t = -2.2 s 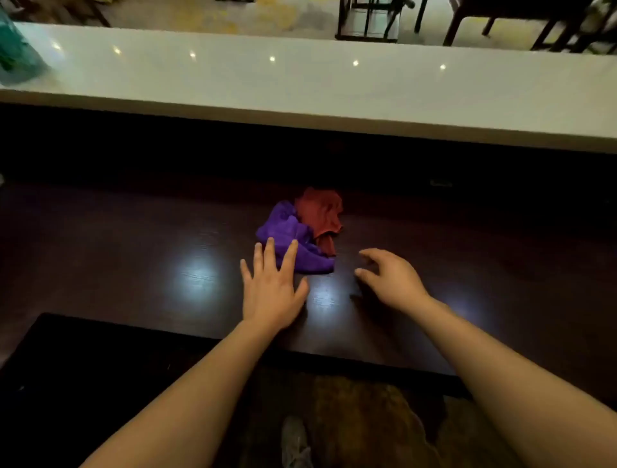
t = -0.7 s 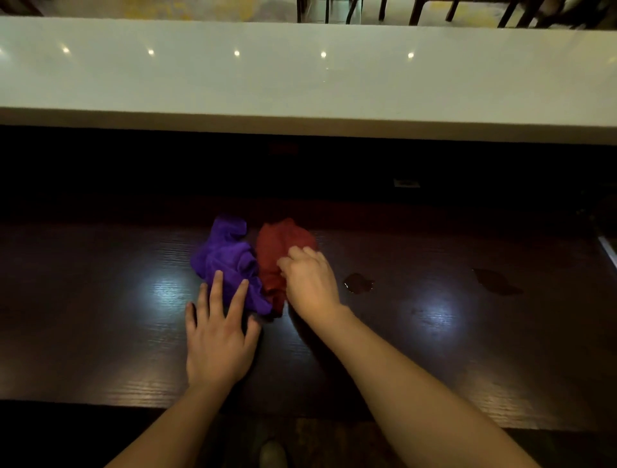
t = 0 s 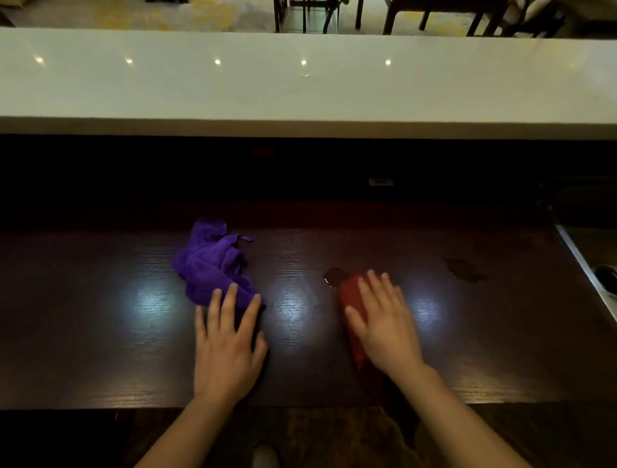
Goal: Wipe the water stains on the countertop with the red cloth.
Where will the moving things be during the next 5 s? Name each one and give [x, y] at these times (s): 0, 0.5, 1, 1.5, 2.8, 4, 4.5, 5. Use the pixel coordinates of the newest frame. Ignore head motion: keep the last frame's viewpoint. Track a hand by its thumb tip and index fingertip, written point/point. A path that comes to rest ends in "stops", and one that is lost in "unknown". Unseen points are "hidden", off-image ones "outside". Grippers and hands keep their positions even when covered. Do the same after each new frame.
red cloth: [361, 307] [357, 303] [340, 282] [330, 298] [309, 313] [444, 297] [422, 271] [387, 257]
left hand: [260, 335]/[254, 298] [268, 334]/[260, 300] [267, 334]/[259, 300] [265, 333]/[259, 301] [265, 333]/[259, 301] [340, 318]/[325, 286] stops
right hand: [350, 307]/[363, 280] [354, 311]/[358, 281] [333, 290]/[340, 260] [332, 314]/[326, 281] [307, 344]/[298, 313] [426, 310]/[424, 287] [404, 283]/[404, 262] [365, 270]/[367, 248]

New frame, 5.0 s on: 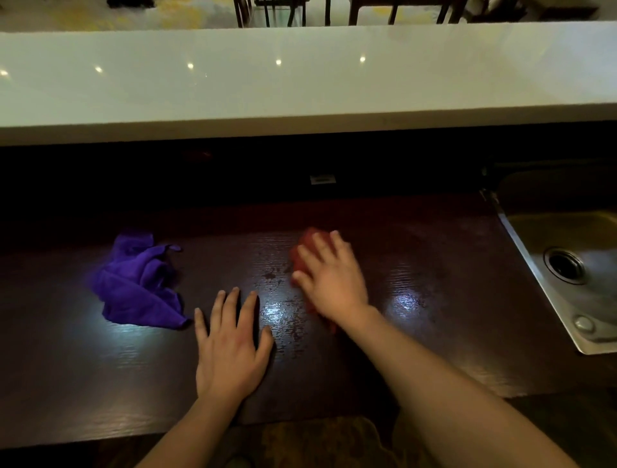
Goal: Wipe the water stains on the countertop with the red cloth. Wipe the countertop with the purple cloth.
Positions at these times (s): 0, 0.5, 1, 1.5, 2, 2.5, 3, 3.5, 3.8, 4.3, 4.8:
red cloth: [312, 260] [356, 281] [285, 261] [419, 278] [276, 270] [250, 265] [212, 226] [229, 229] stops
purple cloth: [138, 283] [138, 283] [138, 283] [138, 283] [138, 283] [138, 283] [138, 283] [176, 298] [243, 318] [266, 297] [273, 340]
left hand: [265, 327]/[251, 297] [266, 328]/[252, 297] [259, 329]/[245, 295] [260, 329]/[249, 296] [235, 332]/[229, 296] [142, 336]/[132, 315] [146, 334]/[133, 307] [131, 334]/[118, 308] [161, 337]/[157, 310] [159, 335]/[153, 310] [156, 334]/[150, 310]
right hand: [297, 274]/[302, 250] [343, 297]/[347, 275] [272, 277]/[274, 252] [412, 274]/[419, 259] [269, 278]/[269, 259] [246, 275]/[245, 258] [193, 236]/[201, 215] [179, 330]/[170, 301] [218, 351]/[223, 297] [240, 309]/[259, 276] [257, 359]/[261, 316]

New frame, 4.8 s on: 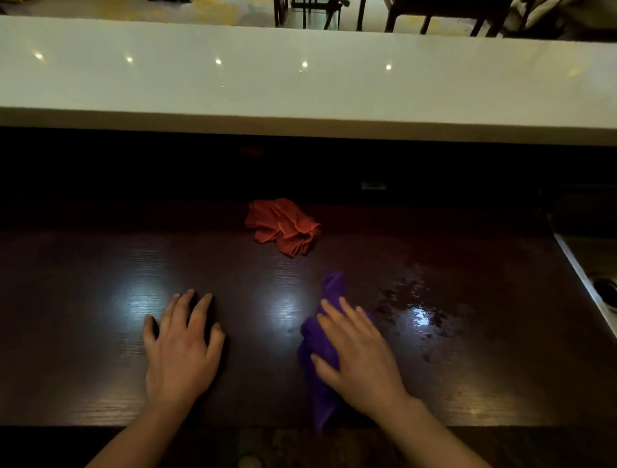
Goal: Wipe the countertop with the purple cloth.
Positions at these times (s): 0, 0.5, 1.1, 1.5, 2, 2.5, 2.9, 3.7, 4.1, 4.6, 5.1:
purple cloth: [326, 343] [391, 355] [457, 331] [495, 318] [480, 282] [458, 258] [403, 266] [427, 300] [497, 277] [382, 238] [492, 284]
left hand: [216, 326]/[206, 301] [256, 327]/[243, 298] [320, 322]/[303, 291] [322, 323]/[310, 294] [321, 324]/[310, 296] [320, 323]/[311, 295] [318, 323]/[310, 295] [317, 324]/[305, 297] [318, 324]/[305, 297] [313, 322]/[301, 295] [312, 323]/[300, 296]
right hand: [314, 361]/[317, 318] [381, 363]/[383, 323] [439, 321]/[464, 297] [485, 302]/[513, 284] [468, 268]/[493, 250] [446, 247]/[462, 228] [391, 273]/[393, 244] [408, 320]/[414, 292] [476, 265]/[498, 252] [357, 251]/[366, 227] [477, 271]/[493, 258]

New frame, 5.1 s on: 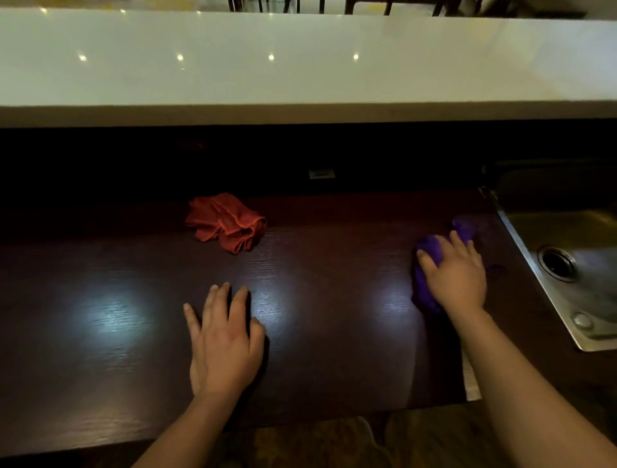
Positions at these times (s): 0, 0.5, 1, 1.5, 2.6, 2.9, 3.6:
red cloth: [226, 221] [226, 221] [226, 221] [226, 221] [226, 221] [226, 221] [212, 215]
purple cloth: [439, 264] [339, 273] [425, 291] [319, 243] [135, 249] [141, 243] [151, 265]
left hand: [252, 321]/[243, 293] [251, 323]/[244, 297] [251, 324]/[244, 302] [196, 335]/[199, 304] [108, 346]/[114, 321] [115, 349]/[120, 325] [90, 343]/[91, 322]
right hand: [423, 253]/[440, 238] [326, 301]/[329, 271] [410, 288]/[430, 272] [294, 235]/[312, 214] [107, 263]/[131, 235] [118, 258]/[140, 225] [207, 226]/[215, 200]

